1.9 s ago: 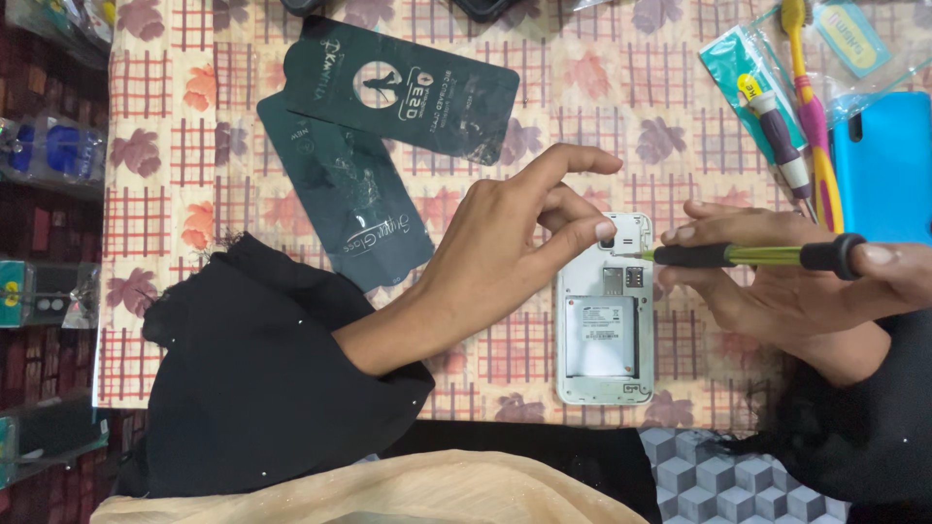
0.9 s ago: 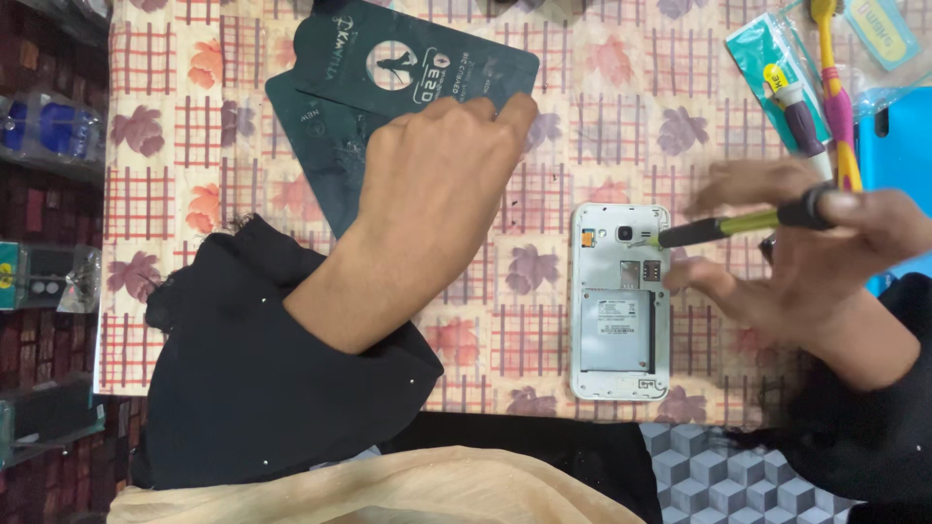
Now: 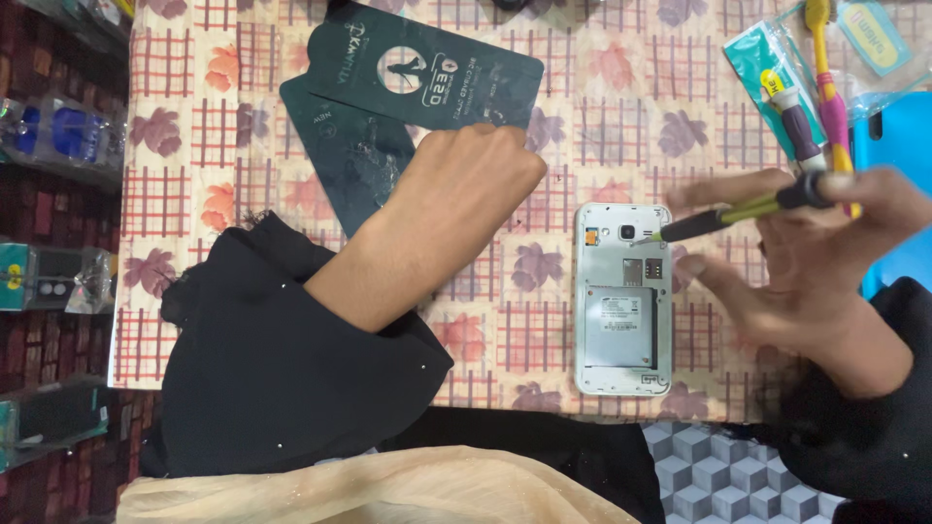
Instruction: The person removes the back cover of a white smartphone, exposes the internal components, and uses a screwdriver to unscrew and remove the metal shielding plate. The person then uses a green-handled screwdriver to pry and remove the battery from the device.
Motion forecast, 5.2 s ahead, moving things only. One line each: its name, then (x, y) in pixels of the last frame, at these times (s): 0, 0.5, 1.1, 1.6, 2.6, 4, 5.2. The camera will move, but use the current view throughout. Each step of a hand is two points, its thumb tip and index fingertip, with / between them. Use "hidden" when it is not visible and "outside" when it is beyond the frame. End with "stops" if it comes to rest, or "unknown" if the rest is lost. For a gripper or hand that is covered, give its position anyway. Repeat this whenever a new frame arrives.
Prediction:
green and black screwdriver: (731, 215) (735, 233) (853, 219) (835, 281) (839, 298) (849, 294) (705, 267)
left hand: (485, 177)/(488, 185) (507, 172)/(522, 170) (617, 230)/(625, 204) (635, 256)/(634, 218) (638, 258)/(641, 222) (622, 285)/(639, 156) (475, 204)/(490, 196)
right hand: (681, 249)/(803, 189) (682, 249)/(807, 218) (738, 231)/(832, 185) (730, 284)/(761, 275) (741, 307)/(774, 262) (809, 327)/(833, 267) (683, 303)/(677, 254)

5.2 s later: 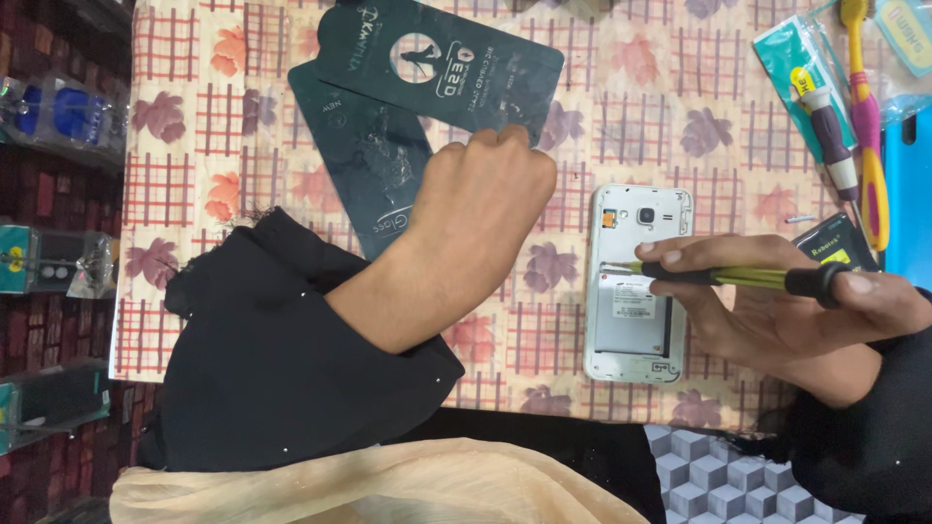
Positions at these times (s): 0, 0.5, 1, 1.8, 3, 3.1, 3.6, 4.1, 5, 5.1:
green and black screwdriver: (724, 275) (725, 278) (721, 271) (680, 270) (674, 274) (675, 266) (683, 272) (689, 268) (694, 277) (700, 267)
left hand: (489, 202)/(505, 194) (495, 204)/(509, 197) (494, 206)/(509, 202) (505, 205)/(519, 199) (517, 210)/(523, 211) (508, 214)/(520, 208) (556, 218)/(586, 182) (545, 209)/(565, 187) (531, 222)/(551, 201) (536, 223)/(556, 200)
right hand: (698, 311)/(696, 261) (683, 298)/(694, 259) (675, 293)/(702, 244) (642, 286)/(700, 247) (634, 292)/(698, 251) (630, 298)/(716, 268) (635, 283)/(724, 240) (615, 290)/(739, 256) (658, 292)/(756, 264) (661, 294)/(770, 258)

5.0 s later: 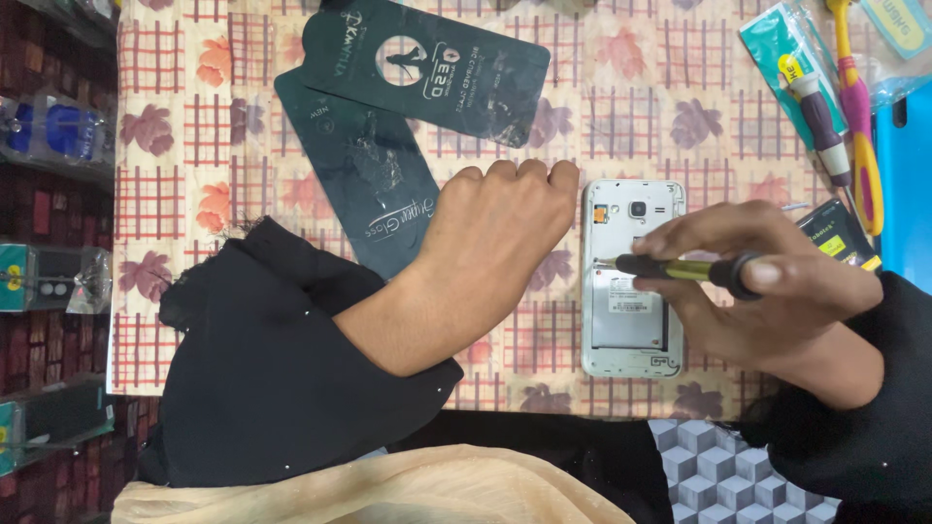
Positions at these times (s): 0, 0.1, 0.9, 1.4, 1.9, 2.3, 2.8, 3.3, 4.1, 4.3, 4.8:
green and black screwdriver: (679, 269) (684, 259) (699, 279) (845, 272) (878, 261) (900, 261) (887, 271) (875, 282) (852, 287) (859, 285) (867, 283)
left hand: (518, 220)/(536, 199) (523, 221)/(541, 197) (547, 266)/(570, 257) (584, 251)/(568, 260) (613, 280)/(625, 270) (644, 281)/(655, 255) (636, 289)/(645, 275) (617, 357)/(622, 346) (616, 376)/(628, 366) (604, 373)/(645, 357) (597, 368)/(650, 353)
right hand: (646, 285)/(736, 254) (649, 287)/(749, 247) (656, 291)/(732, 234) (776, 257)/(810, 224) (803, 266)/(851, 223) (798, 264)/(852, 214) (795, 256)/(837, 224) (792, 259)/(842, 244) (795, 264)/(814, 231) (796, 262)/(812, 226) (780, 254)/(834, 236)

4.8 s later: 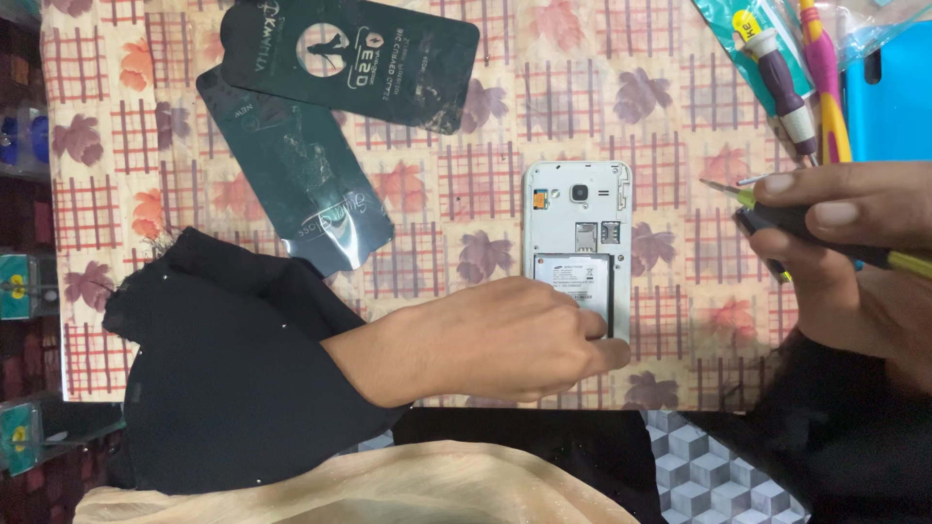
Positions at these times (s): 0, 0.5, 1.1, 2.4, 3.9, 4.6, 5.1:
green and black screwdriver: (877, 256) (880, 260) (885, 268) (890, 338) (869, 342) (855, 370) (743, 342)
white smartphone without back cover: (577, 263) (577, 263) (577, 263) (577, 263) (577, 263) (576, 271) (570, 213)
left hand: (565, 359)/(623, 341) (565, 358)/(606, 343) (570, 358)/(577, 349) (618, 283)/(602, 243) (630, 316)/(631, 264) (565, 400)/(595, 337) (561, 332)/(583, 289)
right hand: (778, 225)/(833, 202) (787, 228)/(844, 202) (796, 228)/(854, 205) (862, 347)/(859, 302) (809, 374)/(831, 333) (797, 379)/(833, 358) (795, 360)/(703, 329)

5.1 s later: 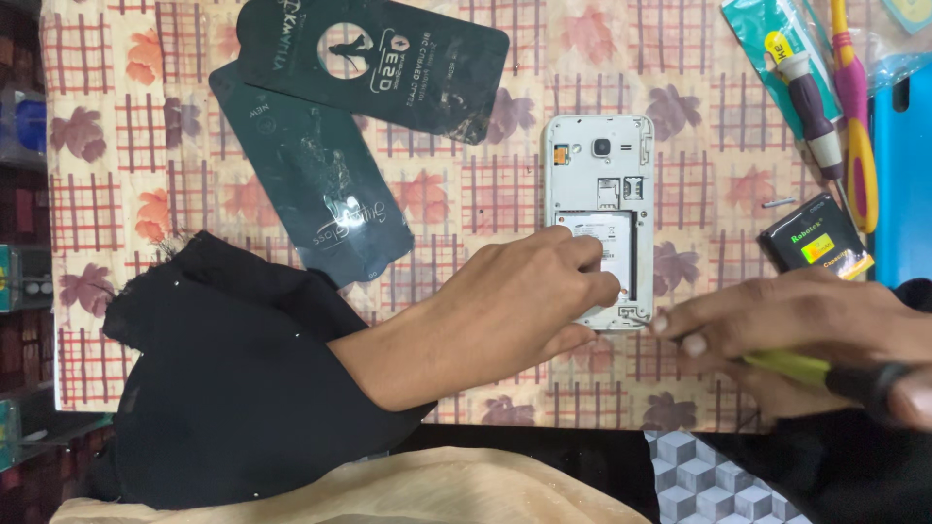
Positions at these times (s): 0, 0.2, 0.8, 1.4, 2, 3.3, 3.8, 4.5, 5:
green and black screwdriver: (772, 361) (766, 363) (746, 368) (733, 383) (748, 379) (771, 348) (881, 376) (877, 381) (865, 386)
left hand: (578, 343)/(602, 300) (571, 323)/(582, 308) (562, 317)/(576, 307) (585, 301)/(603, 279) (458, 211)/(471, 210) (584, 261)/(592, 236) (637, 320)/(638, 285) (645, 334)/(656, 294) (641, 338)/(655, 293)
right hand: (825, 381)/(730, 346) (785, 368)/(695, 340) (841, 383)/(695, 355) (768, 417)/(675, 357) (810, 414)/(682, 351) (687, 377)/(689, 321) (785, 380)/(804, 316) (781, 386)/(802, 345) (793, 401)/(786, 355)

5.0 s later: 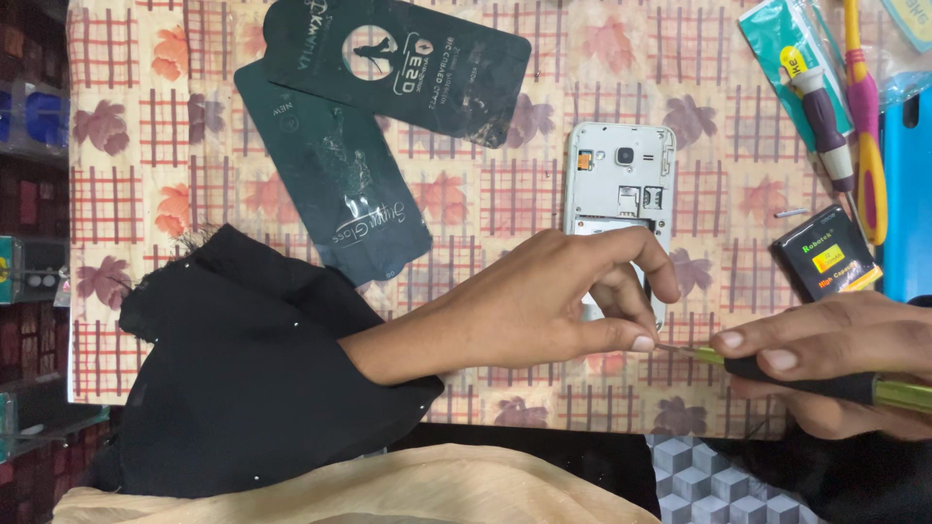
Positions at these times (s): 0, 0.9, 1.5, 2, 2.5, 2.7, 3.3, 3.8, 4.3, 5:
green and black screwdriver: (856, 387) (816, 356) (773, 366) (766, 388) (771, 367) (772, 356) (787, 359) (869, 356) (873, 402) (870, 413)
left hand: (643, 340)/(657, 296) (620, 267)/(631, 228) (612, 260)/(623, 221) (522, 131)/(534, 111) (519, 171)/(537, 160) (530, 176)/(548, 147) (598, 245)/(588, 234) (635, 294)/(639, 268) (647, 324)/(653, 278) (652, 290)/(644, 263)
right hand: (787, 403)/(781, 357) (733, 351)/(756, 319) (697, 359)/(699, 336) (756, 425)/(700, 352) (737, 395)/(693, 344) (709, 377)/(698, 336) (720, 365)/(735, 326) (790, 361)/(816, 315) (780, 397)/(818, 357) (779, 408)/(803, 372)

